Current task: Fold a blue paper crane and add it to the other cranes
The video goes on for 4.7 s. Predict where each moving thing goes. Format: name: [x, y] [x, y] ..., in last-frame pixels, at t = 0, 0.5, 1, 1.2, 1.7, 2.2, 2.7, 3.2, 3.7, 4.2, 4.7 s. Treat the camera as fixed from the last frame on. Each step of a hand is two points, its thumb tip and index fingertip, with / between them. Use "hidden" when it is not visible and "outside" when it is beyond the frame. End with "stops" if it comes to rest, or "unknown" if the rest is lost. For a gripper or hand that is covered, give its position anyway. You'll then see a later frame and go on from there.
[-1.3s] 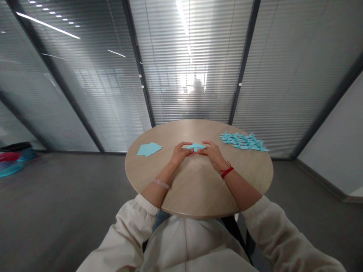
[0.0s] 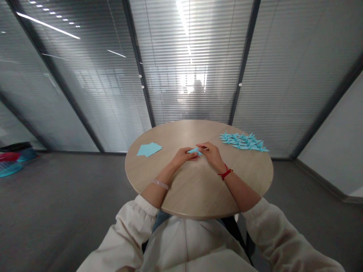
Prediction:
left hand: [200, 154]/[198, 153] [197, 151]/[196, 153] [197, 151]/[196, 152] [198, 153]/[198, 154] [198, 151]/[198, 153] [194, 148]/[195, 152] [196, 148]/[195, 152] [196, 148]/[195, 151] [197, 150]/[195, 152] stops

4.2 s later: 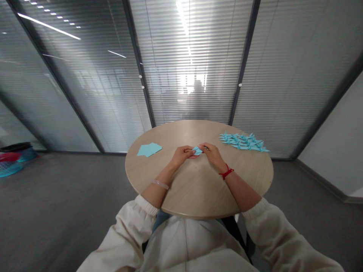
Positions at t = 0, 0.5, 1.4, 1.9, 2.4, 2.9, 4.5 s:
right hand: [199, 146]/[197, 149] [199, 149]/[197, 148] [198, 149]/[196, 149] [198, 149]/[196, 151] [199, 148]/[198, 150] [200, 148]/[199, 151] [195, 153]/[194, 153]

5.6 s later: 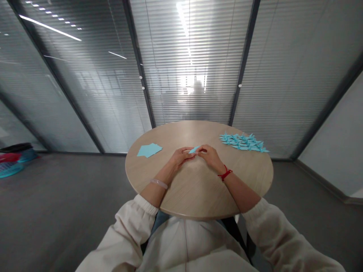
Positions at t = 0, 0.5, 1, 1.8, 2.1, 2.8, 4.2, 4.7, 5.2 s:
left hand: [196, 155]/[196, 150] [195, 154]/[192, 146] [196, 154]/[192, 144] [197, 152]/[191, 141] [197, 153]/[191, 143] [197, 150]/[190, 143] [197, 153]/[196, 154] [196, 151]/[195, 152] [194, 149]/[194, 150]
right hand: [196, 152]/[196, 153] [200, 148]/[202, 144] [196, 151]/[200, 155] [199, 150]/[202, 155] [197, 151]/[199, 155] [197, 150]/[199, 153] [196, 150]/[196, 151] [199, 150]/[194, 151] [199, 148]/[194, 145]

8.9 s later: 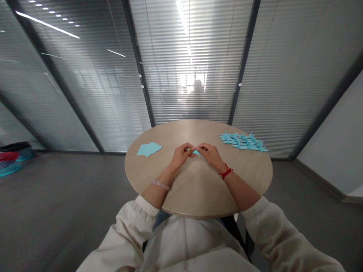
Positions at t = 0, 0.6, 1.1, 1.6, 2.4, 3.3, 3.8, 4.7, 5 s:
blue origami paper: [196, 152] [195, 151] [193, 146] [190, 146] [193, 148] [192, 147] [193, 149] stops
left hand: [196, 148]/[195, 151] [194, 146]/[193, 151] [196, 151]/[190, 141] [195, 149]/[190, 142] [196, 152]/[192, 145] [194, 151]/[192, 141] [194, 153]/[192, 138] [193, 151]/[193, 146] [195, 151]/[193, 147]

